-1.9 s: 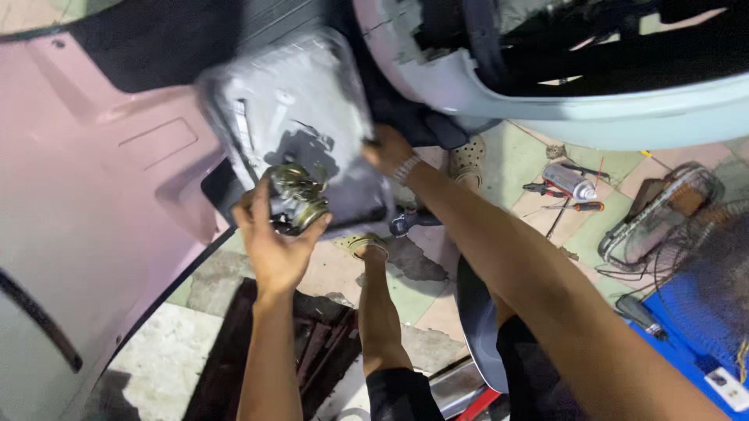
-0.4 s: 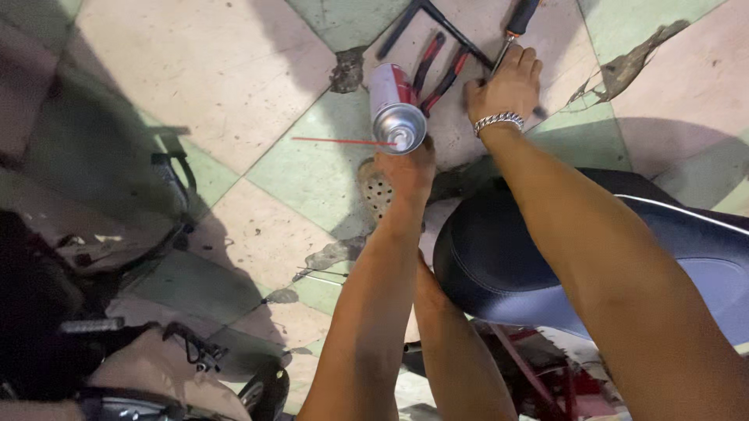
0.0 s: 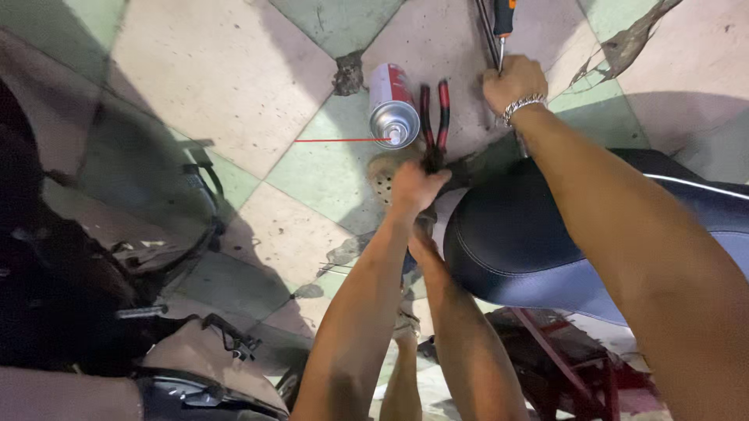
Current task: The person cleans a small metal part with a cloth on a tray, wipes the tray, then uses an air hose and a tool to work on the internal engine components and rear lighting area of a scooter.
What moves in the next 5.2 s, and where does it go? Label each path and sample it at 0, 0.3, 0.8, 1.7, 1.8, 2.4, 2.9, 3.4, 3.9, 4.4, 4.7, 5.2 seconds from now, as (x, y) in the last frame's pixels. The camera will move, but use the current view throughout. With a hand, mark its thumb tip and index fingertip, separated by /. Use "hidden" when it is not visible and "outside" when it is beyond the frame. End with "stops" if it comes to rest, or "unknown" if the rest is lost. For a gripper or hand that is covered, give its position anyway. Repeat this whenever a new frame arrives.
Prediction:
red and black pliers: (434, 129) (419, 213) outside outside outside hidden outside outside hidden hidden hidden hidden
orange and black screwdriver: (503, 26) (545, 74) hidden outside outside outside outside hidden hidden hidden hidden hidden
black T-handle wrench: (489, 47) (487, 42) outside outside outside outside outside outside outside outside outside outside
left hand: (442, 174)/(423, 161) (434, 256)/(435, 247) outside outside outside outside outside outside unknown
right hand: (487, 70)/(499, 71) (490, 119)/(488, 133) outside outside outside outside outside outside unknown

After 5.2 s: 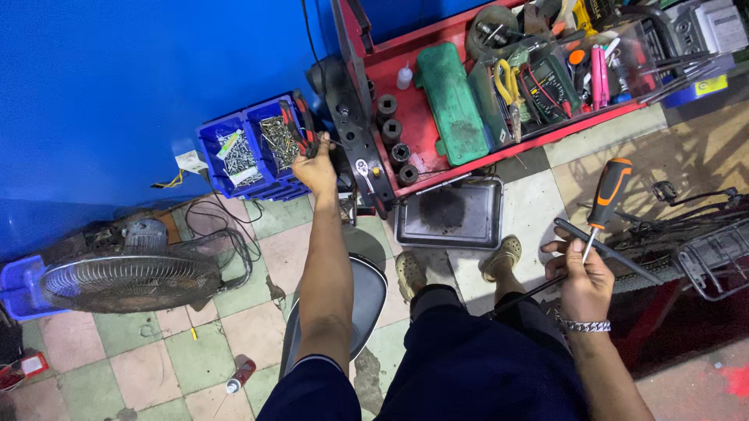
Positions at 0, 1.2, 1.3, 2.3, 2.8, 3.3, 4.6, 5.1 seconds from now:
red and black pliers: (300, 126) (329, 124) (336, 128) (561, 38) outside outside hidden hidden
orange and black screwdriver: (605, 202) (580, 188) (578, 187) outside outside outside (289, 140) (303, 127)
black T-handle wrench: (585, 260) (570, 246) (569, 246) (665, 139) outside outside (577, 206) (545, 231)
left hand: (327, 134)/(324, 136) (343, 138)/(340, 138) (347, 142)/(341, 139) (625, 24)/(598, 20) outside outside (283, 129)/(286, 137) (328, 110)/(313, 114)
right hand: (574, 240)/(557, 233) (555, 229)/(536, 223) (552, 228)/(534, 220) (668, 113)/(641, 118) outside outside (575, 224)/(548, 240) (539, 252)/(514, 265)

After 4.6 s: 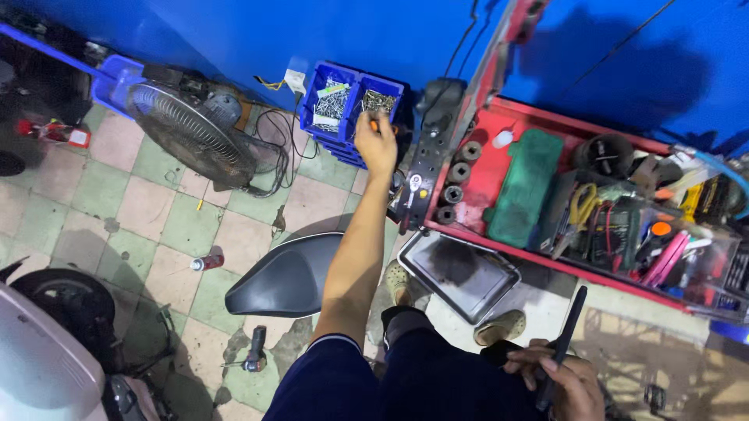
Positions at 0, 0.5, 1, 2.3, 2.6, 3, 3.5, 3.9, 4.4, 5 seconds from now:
orange and black screwdriver: (379, 125) (397, 123) (395, 178) hidden hidden hidden hidden hidden hidden hidden
black T-handle wrench: (562, 345) (519, 343) (444, 333) outside outside outside outside outside outside outside
left hand: (381, 110)/(378, 118) (426, 121)/(411, 116) (408, 301)/(411, 287) outside outside outside outside outside outside outside
right hand: (549, 358)/(517, 352) (502, 355)/(474, 349) (435, 349)/(418, 351) outside outside outside outside outside outside outside

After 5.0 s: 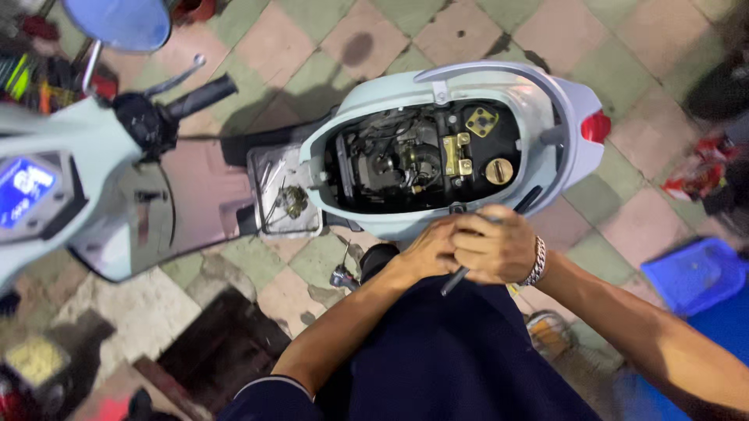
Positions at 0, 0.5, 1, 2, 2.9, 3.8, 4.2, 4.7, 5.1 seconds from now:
black T-handle wrench: (468, 257) (475, 230) (478, 225) (486, 228) (497, 230) (499, 232) (482, 213) (459, 213) (478, 206)
left hand: (466, 264)/(473, 243) (468, 233)/(466, 219) (465, 237)/(462, 229) (474, 223)/(477, 217) (475, 231)/(481, 212) (480, 225)/(477, 215) (480, 226)/(469, 191) (473, 226)/(468, 221) (471, 217)/(469, 201)
right hand: (464, 262)/(460, 247) (481, 279)/(462, 220) (454, 211)/(444, 209) (485, 172)/(478, 173) (534, 179)/(511, 171) (525, 160)/(500, 157) (484, 299)/(468, 286) (441, 215)/(440, 212) (496, 291)/(488, 274)

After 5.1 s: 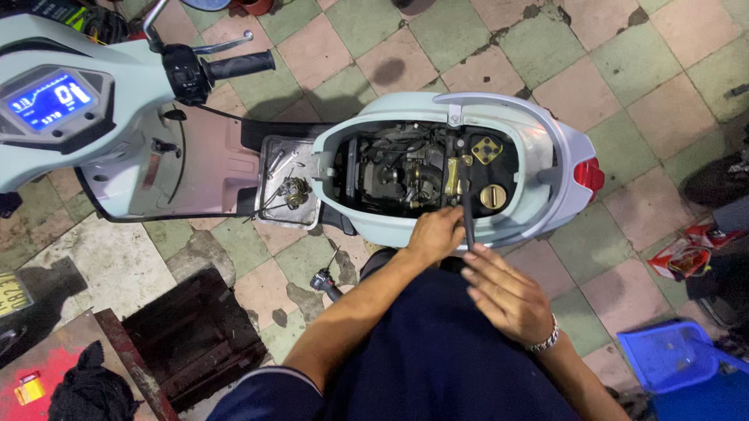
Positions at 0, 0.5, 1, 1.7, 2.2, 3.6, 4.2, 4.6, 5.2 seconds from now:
black T-handle wrench: (468, 213) (473, 235) (463, 233) (465, 241) (479, 246) (471, 239) (466, 243) (465, 227) (481, 236)
left hand: (460, 227)/(461, 214) (460, 236)/(462, 226) (460, 229)/(465, 212) (471, 230)/(472, 216) (483, 189)/(499, 191) (427, 196)/(443, 186) (520, 285)/(522, 276) (514, 187)/(516, 171) (448, 190)/(459, 189)
right hand: (468, 286)/(464, 267) (465, 176)/(473, 187) (504, 280)/(500, 257) (408, 281)/(416, 272) (459, 303)/(472, 277) (496, 293)/(485, 239) (436, 201)/(437, 189) (425, 292)/(426, 265) (520, 284)/(519, 256)

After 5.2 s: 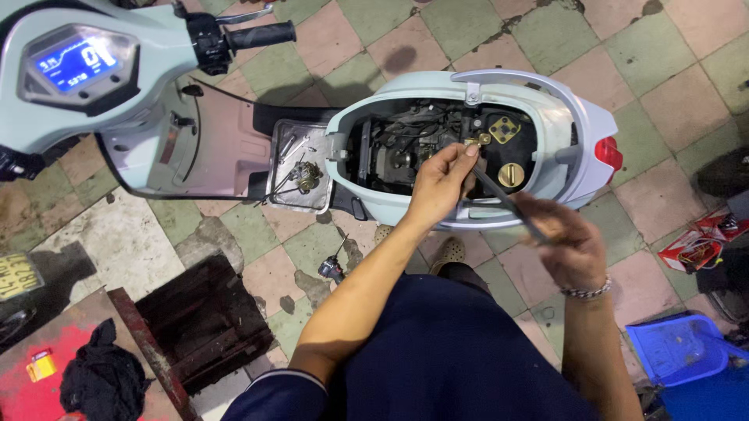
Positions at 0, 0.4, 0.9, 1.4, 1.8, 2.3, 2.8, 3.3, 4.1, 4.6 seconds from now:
black T-handle wrench: (506, 201) (500, 217) (496, 212) (478, 219) (470, 210) (503, 198) (504, 233) (495, 205) (551, 214) (436, 139)
left hand: (472, 154)/(482, 155) (517, 262)/(527, 255) (551, 199)/(554, 203) (481, 217)/(489, 199) (498, 221)/(498, 198) (480, 214)/(489, 200) (474, 222)/(479, 208) (476, 212)/(480, 203) (466, 206)/(468, 199) (321, 200)/(321, 202)
right hand: (545, 249)/(544, 220) (495, 161)/(493, 141) (456, 244)/(497, 199) (550, 180)/(510, 168) (441, 216)/(440, 205) (499, 252)/(505, 239) (478, 211)/(490, 196) (481, 216)/(482, 204) (529, 201)/(538, 192) (416, 149)/(415, 159)

